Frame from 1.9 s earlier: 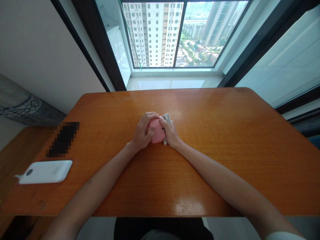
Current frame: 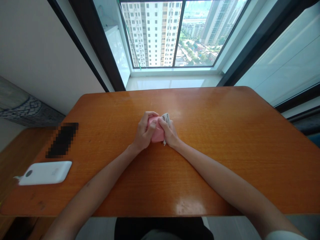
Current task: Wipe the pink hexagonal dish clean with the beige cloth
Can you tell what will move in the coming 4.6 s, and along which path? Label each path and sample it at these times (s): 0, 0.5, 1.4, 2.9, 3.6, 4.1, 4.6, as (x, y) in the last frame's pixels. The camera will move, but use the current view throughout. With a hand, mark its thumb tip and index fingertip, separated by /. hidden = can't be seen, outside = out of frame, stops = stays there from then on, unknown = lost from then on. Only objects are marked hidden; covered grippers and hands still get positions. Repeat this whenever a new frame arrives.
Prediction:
left hand: (155, 120)/(157, 118) (158, 130)/(159, 119) (158, 128)/(159, 120) (149, 117)/(156, 115) (152, 113)/(158, 118) (157, 123)/(159, 117) (156, 125)/(159, 117)

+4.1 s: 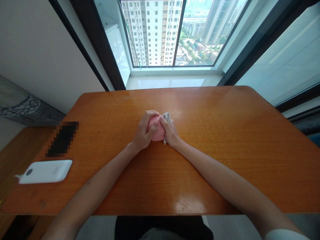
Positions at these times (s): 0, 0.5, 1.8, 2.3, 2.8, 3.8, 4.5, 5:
left hand: (157, 122)/(159, 116) (156, 124)/(159, 117) (161, 130)/(161, 117) (154, 114)/(157, 117) (152, 121)/(156, 114) (154, 113)/(158, 117) (159, 124)/(160, 117) (152, 113)/(158, 118)

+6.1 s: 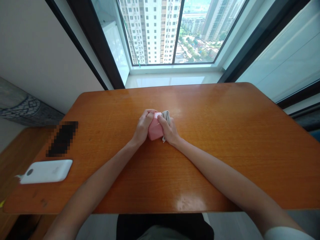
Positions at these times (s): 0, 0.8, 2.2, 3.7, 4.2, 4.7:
left hand: (153, 111)/(157, 115) (154, 114)/(157, 114) (153, 111)/(157, 115) (153, 111)/(157, 116) (157, 127)/(157, 114) (156, 117)/(157, 115)

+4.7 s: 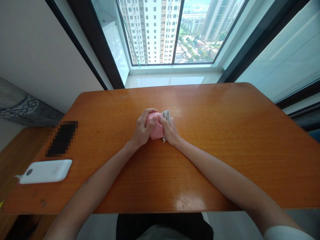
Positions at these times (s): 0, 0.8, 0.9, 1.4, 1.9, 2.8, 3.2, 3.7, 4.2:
left hand: (156, 117)/(157, 114) (158, 125)/(159, 115) (158, 123)/(158, 115) (151, 110)/(157, 117) (157, 126)/(159, 116) (155, 123)/(156, 113) (153, 116)/(156, 112) (150, 109)/(157, 115) (158, 125)/(158, 113)

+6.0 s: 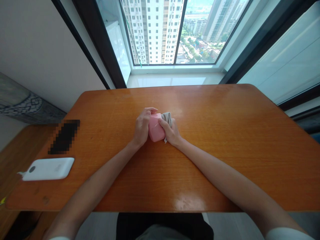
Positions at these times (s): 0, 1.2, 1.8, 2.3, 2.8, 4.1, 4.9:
left hand: (150, 112)/(157, 114) (156, 126)/(161, 118) (151, 112)/(158, 118) (159, 127)/(162, 118) (152, 113)/(158, 117) (154, 141)/(157, 126) (155, 142)/(156, 123)

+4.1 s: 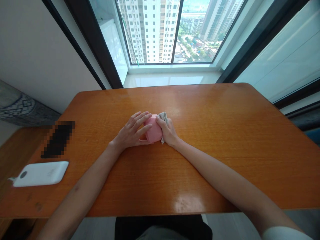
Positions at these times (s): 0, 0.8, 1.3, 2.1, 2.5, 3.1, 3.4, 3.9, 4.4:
left hand: (152, 142)/(153, 128) (152, 143)/(152, 124) (153, 145)/(151, 122) (152, 147)/(150, 119) (152, 144)/(150, 120) (153, 144)/(149, 115) (153, 147)/(149, 116) (153, 141)/(149, 116) (153, 149)/(149, 114)

